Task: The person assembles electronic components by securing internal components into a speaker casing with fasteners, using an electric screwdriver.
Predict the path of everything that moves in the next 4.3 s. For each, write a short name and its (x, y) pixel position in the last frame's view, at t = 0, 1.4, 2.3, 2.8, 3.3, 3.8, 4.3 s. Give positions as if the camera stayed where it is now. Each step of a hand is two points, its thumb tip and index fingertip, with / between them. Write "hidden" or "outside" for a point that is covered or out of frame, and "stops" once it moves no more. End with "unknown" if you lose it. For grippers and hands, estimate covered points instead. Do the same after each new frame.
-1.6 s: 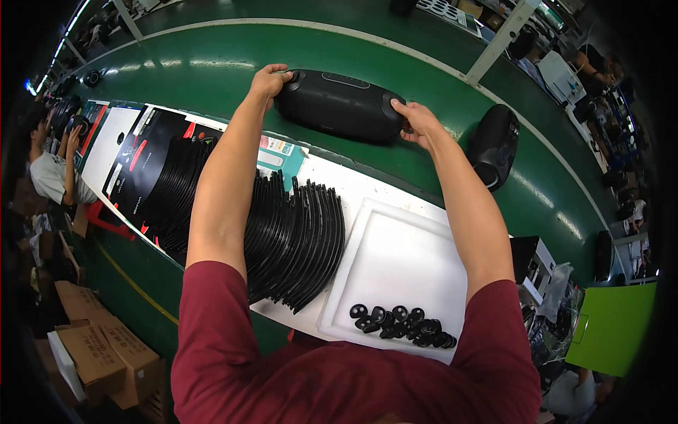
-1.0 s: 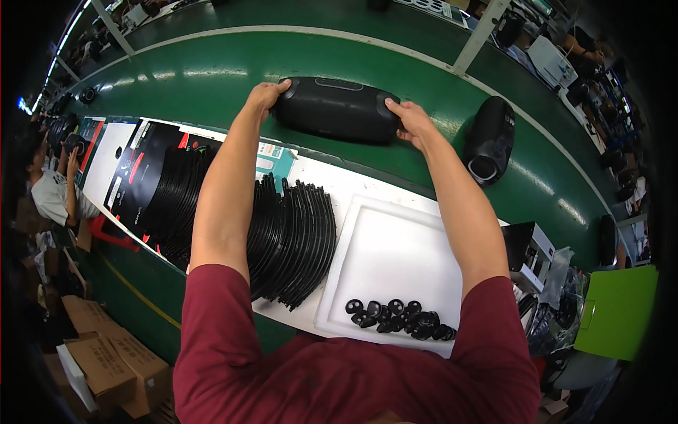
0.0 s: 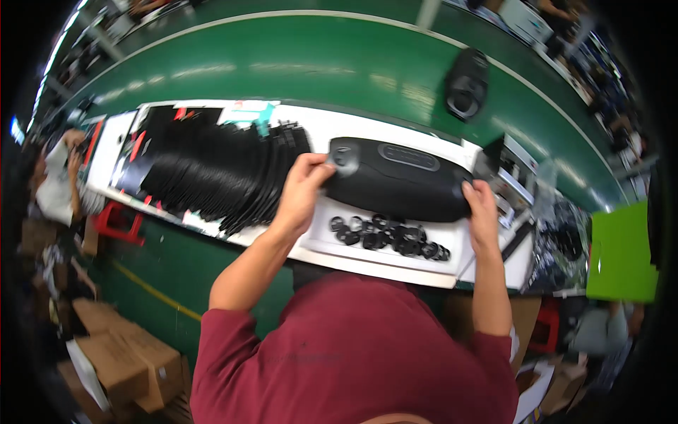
black portable speaker: (398, 179) (413, 189) (403, 184) stops
black electric screwdriver: (517, 240) (517, 240) (517, 240) (511, 252) (564, 262) (548, 208) (565, 218)
left hand: (332, 167)/(333, 159) (383, 152)/(399, 145) (411, 209)/(427, 171) (409, 204)/(422, 168) unknown
right hand: (469, 187)/(467, 187) (450, 213)/(468, 190) (472, 221)/(488, 203) (509, 252)/(516, 251) (564, 290)/(578, 230) (558, 228)/(535, 182) (587, 267)/(572, 177)

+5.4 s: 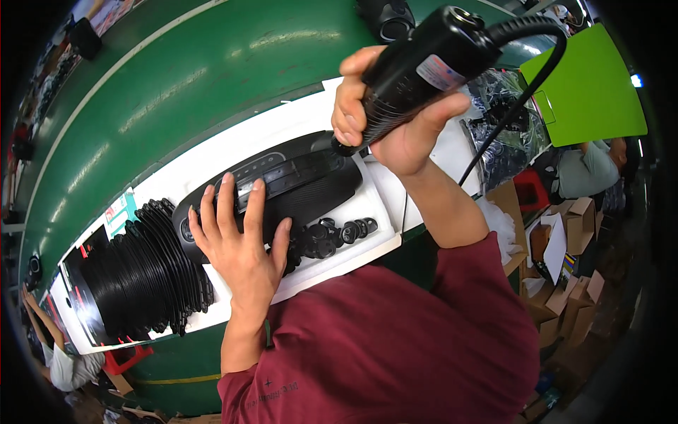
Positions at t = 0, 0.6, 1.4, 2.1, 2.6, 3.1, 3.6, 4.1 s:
black electric screwdriver: (411, 81) (452, 115) (446, 113) (440, 108) (419, 103) (471, 118) (455, 124) (161, 292)
right hand: (493, 122)/(336, 64) (482, 140)/(421, 92) (480, 132)/(414, 100) (537, 167)/(369, 75) (504, 147)/(351, 101) (515, 148)/(437, 82) (510, 140)/(424, 102) (456, 422)/(49, 275)

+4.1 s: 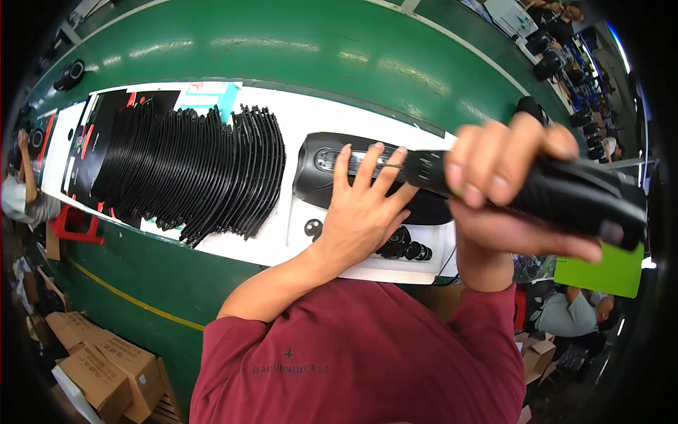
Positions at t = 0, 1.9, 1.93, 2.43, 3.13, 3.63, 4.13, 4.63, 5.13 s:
black portable speaker: (373, 178) (373, 178) (373, 178) (373, 178) (373, 178) (373, 178) (373, 178) (387, 181) (376, 70)
black electric screwdriver: (524, 189) (538, 212) (538, 210) (580, 219) (250, 119) (196, 132) (563, 208) (498, 243) (489, 241)
left hand: (400, 214)/(416, 177) (391, 209)/(413, 172) (392, 208)/(413, 171) (396, 216)/(417, 175) (404, 204)/(424, 172) (400, 209)/(412, 176) (402, 215)/(424, 176) (383, 179)/(389, 157) (373, 42)/(358, 39)
right hand: (586, 284)/(559, 133) (542, 224)/(516, 189) (544, 222)/(516, 188) (600, 280)/(586, 188) (437, 166)/(299, 95) (438, 145)/(305, 109) (615, 254)/(599, 154) (499, 228)/(499, 228) (495, 237)/(502, 235)

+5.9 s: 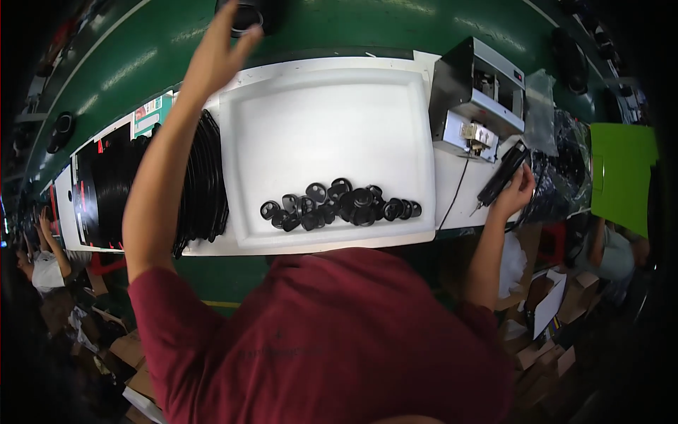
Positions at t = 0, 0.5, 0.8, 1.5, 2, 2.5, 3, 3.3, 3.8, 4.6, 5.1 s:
handful of black plastic caps: hidden hidden hidden (553, 146) (568, 150) (574, 150) (607, 156) (583, 122) (274, 209) (285, 209) (303, 209)
left hand: (259, 35)/(237, 5) (338, 274)/(353, 262) (323, 257)/(337, 251) (286, 223)/(292, 217) (288, 185)/(292, 183) unknown
right hand: (520, 171)/(523, 167) (520, 169)/(526, 166) (512, 181)/(518, 177) (542, 145)/(555, 140) (562, 151)/(571, 147) (571, 147)/(582, 145) (601, 146)/(605, 142) (572, 121)/(580, 101) (272, 216)/(254, 204) (293, 189)/(278, 183) (303, 182)/(297, 157)

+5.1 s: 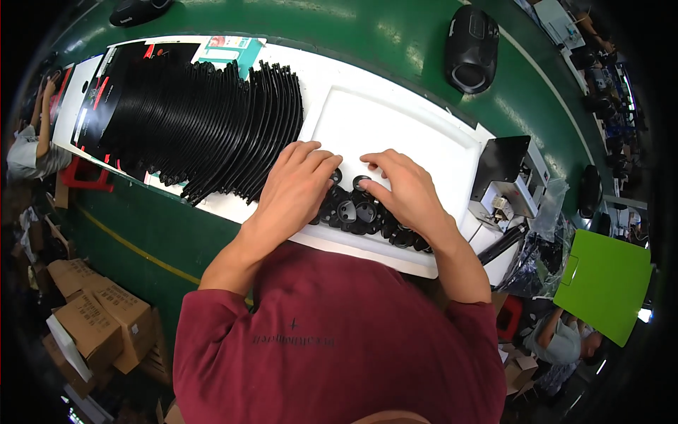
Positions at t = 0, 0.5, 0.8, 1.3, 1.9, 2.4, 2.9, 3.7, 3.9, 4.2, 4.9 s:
round black plastic cap: (335, 176) (339, 167) (342, 161) (332, 168) (434, 152) (400, 144) (390, 133) stops
round black plastic cap: (362, 183) (357, 182) (357, 181) (353, 177) (391, 118) hidden hidden hidden hidden hidden hidden
left hand: (327, 182)/(338, 158) (339, 166)/(336, 160) (342, 166)/(344, 153) (333, 170)/(331, 162) (434, 154)/(441, 142) (407, 143)/(412, 138) (399, 132)/(403, 125) (394, 123)/(396, 117) (396, 128)/(399, 122) stops
right hand: (366, 185)/(369, 162) (359, 183)/(364, 172) (358, 182)/(366, 172) (361, 173)/(366, 170) (395, 133)/(392, 114) (388, 144)/(385, 116) (389, 126)/(389, 119) (392, 125)/(388, 115) (394, 126)/(390, 116) (395, 126)/(388, 115) (392, 128)/(382, 114)

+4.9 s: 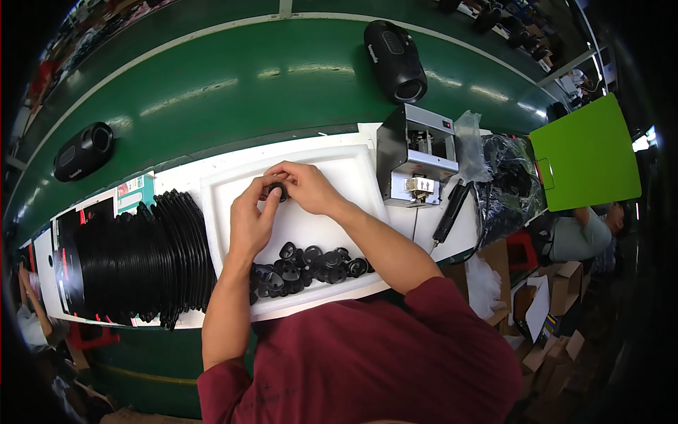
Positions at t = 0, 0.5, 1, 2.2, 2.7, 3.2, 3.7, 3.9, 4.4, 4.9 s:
round black plastic cap: (276, 192) (292, 187) (291, 186) (293, 184) (293, 185) (294, 184) (293, 185) (288, 188) (289, 188) (294, 186)
left hand: (277, 193)/(279, 181) (288, 191)/(288, 181) stops
right hand: (284, 185)/(270, 178) (294, 183)/(277, 174) (292, 183)/(278, 174) stops

